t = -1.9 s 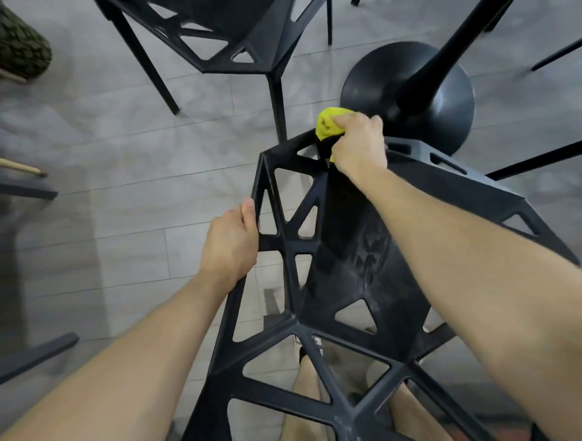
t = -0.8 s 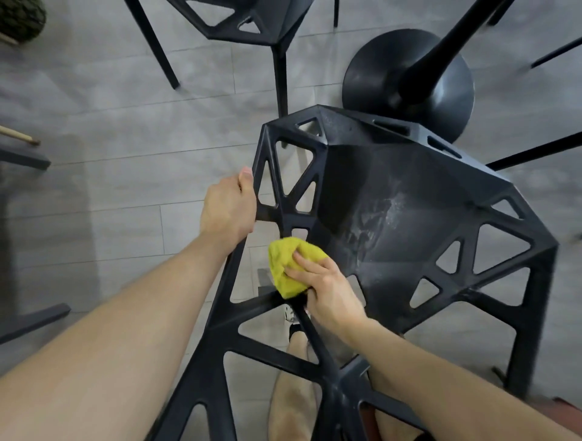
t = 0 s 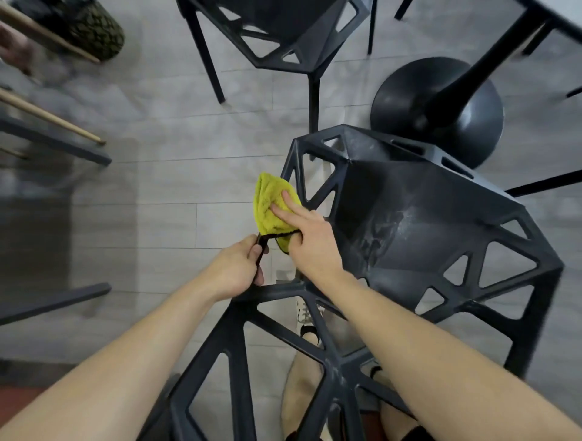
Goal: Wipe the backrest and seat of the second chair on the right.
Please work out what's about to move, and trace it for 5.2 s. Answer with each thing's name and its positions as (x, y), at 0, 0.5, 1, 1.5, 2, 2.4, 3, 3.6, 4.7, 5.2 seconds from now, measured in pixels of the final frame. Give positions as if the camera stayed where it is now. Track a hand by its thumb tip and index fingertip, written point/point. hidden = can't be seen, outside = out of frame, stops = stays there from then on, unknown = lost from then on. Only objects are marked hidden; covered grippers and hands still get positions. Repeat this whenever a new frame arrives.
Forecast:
yellow cleaning cloth: (275, 209) (291, 232) (314, 230) (280, 260) (286, 275) (274, 237) (291, 234) (248, 290) (291, 288) (290, 288)
black geometric cut-out chair: (375, 275) (374, 270) (373, 274) (368, 315) (371, 343) (352, 383) (360, 361) (366, 363) (374, 362) (368, 364)
left hand: (256, 243)/(265, 253) (258, 244)/(268, 254) (258, 244)/(262, 259) (209, 305)/(226, 343) (178, 306)/(217, 339) (182, 328)/(214, 353) (167, 340)/(197, 323) (171, 337)/(195, 318) stops
right hand: (303, 234)/(273, 203) (319, 233)/(293, 214) (333, 237)/(316, 216) (303, 260)/(275, 241) (305, 271)/(281, 263) (272, 237)/(269, 230) (309, 239)/(287, 219) (281, 288)/(240, 277) (313, 279)/(282, 269) (325, 296)/(290, 291)

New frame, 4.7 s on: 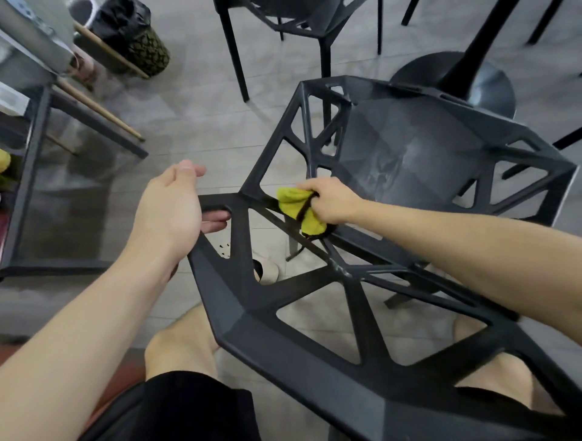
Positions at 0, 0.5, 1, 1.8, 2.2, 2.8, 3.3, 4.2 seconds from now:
yellow cleaning cloth: (301, 209) (300, 212) (329, 221) (271, 211) (308, 236) (374, 153) (559, 124) outside
black geometric cut-out chair: (378, 227) (372, 228) (373, 227) (373, 233) (372, 234) (338, 181) (365, 143) (411, 200)
left hand: (188, 171)/(209, 170) (187, 169)/(208, 171) (188, 168)/(211, 171) (188, 165)/(205, 169) (189, 171)/(203, 167) (154, 80)/(171, 115) (432, 121)/(418, 142) (562, 218)/(530, 226)
right hand: (322, 198)/(293, 191) (334, 220)/(300, 216) (351, 215)/(321, 215) (306, 202)/(259, 194) (350, 226)/(305, 229) (390, 142)/(375, 123) outside/(555, 92) outside

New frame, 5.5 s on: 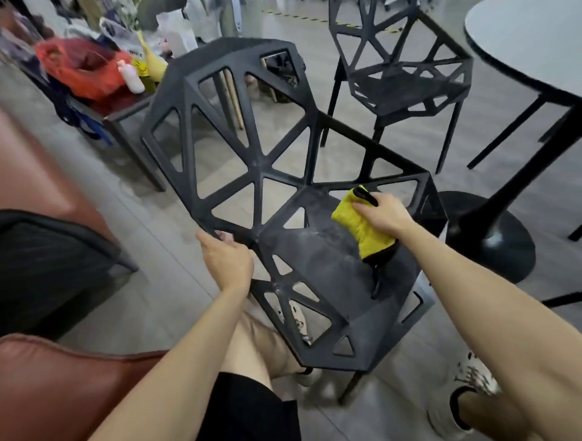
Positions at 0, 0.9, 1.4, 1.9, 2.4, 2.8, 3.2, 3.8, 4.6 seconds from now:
yellow cleaning cloth: (365, 225) (391, 222) (465, 290) (456, 257) (416, 182) (376, 182) (362, 177) (318, 149) (313, 157)
black geometric cut-out chair: (305, 221) (334, 219) (392, 256) (409, 274) (412, 266) (380, 266) (342, 254) (340, 248) (344, 247)
left hand: (225, 244)/(214, 234) (246, 218)/(246, 198) (296, 218)/(305, 199) (342, 190)/(327, 190) (335, 180)/(335, 180) (294, 189)/(295, 190) (247, 198)/(248, 190) (250, 196)/(254, 191) (251, 197)/(256, 195)
right hand: (354, 202)/(359, 210) (375, 197)/(390, 201) (470, 259)/(478, 271) (473, 243)/(474, 253) (402, 205)/(410, 181) (374, 209)/(372, 183) (352, 192)/(360, 173) (321, 161)/(317, 138) (327, 177)/(312, 158)

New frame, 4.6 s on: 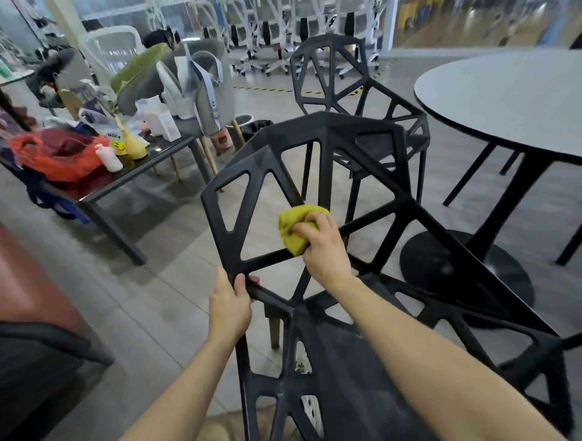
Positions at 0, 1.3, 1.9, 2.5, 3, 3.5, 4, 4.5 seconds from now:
yellow cleaning cloth: (298, 225) (279, 128) (333, 117) (293, 128) (337, 114) (350, 131) (410, 191) (358, 207)
black geometric cut-out chair: (346, 318) (345, 315) (344, 312) (348, 310) (353, 307) stops
left hand: (238, 274)/(243, 272) (240, 272)/(243, 269) (207, 149)/(214, 148) (252, 166)/(245, 150) (307, 142)/(301, 124) (309, 151)/(295, 120) (312, 148)/(295, 116) (305, 151)/(299, 114)
right hand: (315, 244)/(297, 227) (283, 158)/(272, 129) (340, 138)/(341, 103) (304, 168)/(284, 120) (352, 149)/(328, 107) (363, 158)/(335, 134) (409, 218)/(393, 186) (365, 213)/(350, 191)

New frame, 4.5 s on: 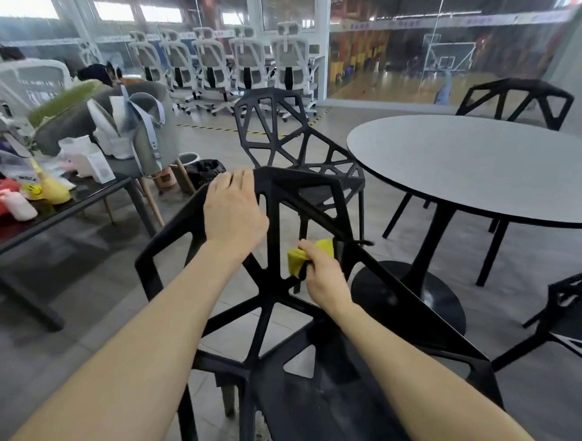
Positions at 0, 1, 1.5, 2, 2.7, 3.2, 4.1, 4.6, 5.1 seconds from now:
yellow cleaning cloth: (307, 256) (170, 225) (235, 254) (247, 254) (264, 291) (222, 323) (203, 255) (172, 252) (193, 311)
black geometric cut-out chair: (306, 366) (285, 386) (287, 388) (292, 387) (293, 375) (305, 373) (311, 357) (311, 356) (315, 359)
left hand: (251, 206)/(244, 170) (128, 259)/(166, 260) (135, 250)/(164, 247) (136, 254)/(160, 246) (137, 252)/(162, 248) (165, 345)/(192, 342) (184, 333)/(205, 351) (186, 334)/(209, 345) (187, 337)/(208, 342)
right hand: (314, 262)/(298, 241) (201, 257)/(155, 224) (260, 262)/(247, 230) (271, 273)/(257, 240) (273, 324)/(244, 295) (249, 344)/(222, 317) (225, 287)/(197, 268) (199, 283)/(169, 263) (216, 327)/(184, 314)

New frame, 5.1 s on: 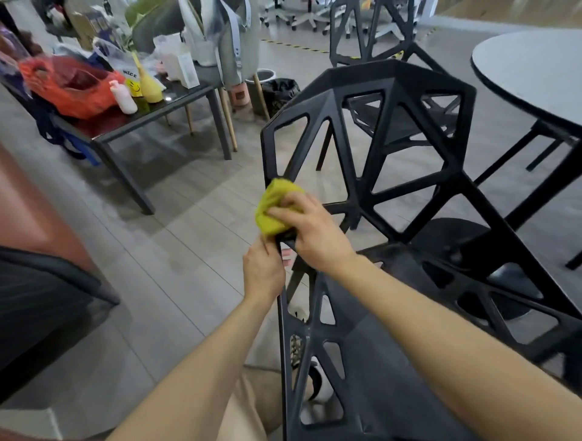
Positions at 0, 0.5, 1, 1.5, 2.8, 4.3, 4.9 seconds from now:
yellow cleaning cloth: (277, 206) (318, 257) (295, 248) (333, 244) (538, 331) (530, 289) outside
black geometric cut-out chair: (380, 277) (377, 280) (377, 280) (381, 277) (408, 283) (407, 276) (395, 279)
left hand: (267, 229)/(283, 239) (263, 227)/(282, 243) (262, 227)/(274, 243) (263, 229)/(268, 244) (503, 287)/(513, 293) (502, 275)/(539, 238) (436, 277)/(448, 252)
right hand: (295, 225)/(269, 206) (335, 267)/(313, 248) (311, 262)/(291, 239) (342, 266)/(326, 247) (550, 332)/(561, 315) (532, 279)/(552, 294) outside

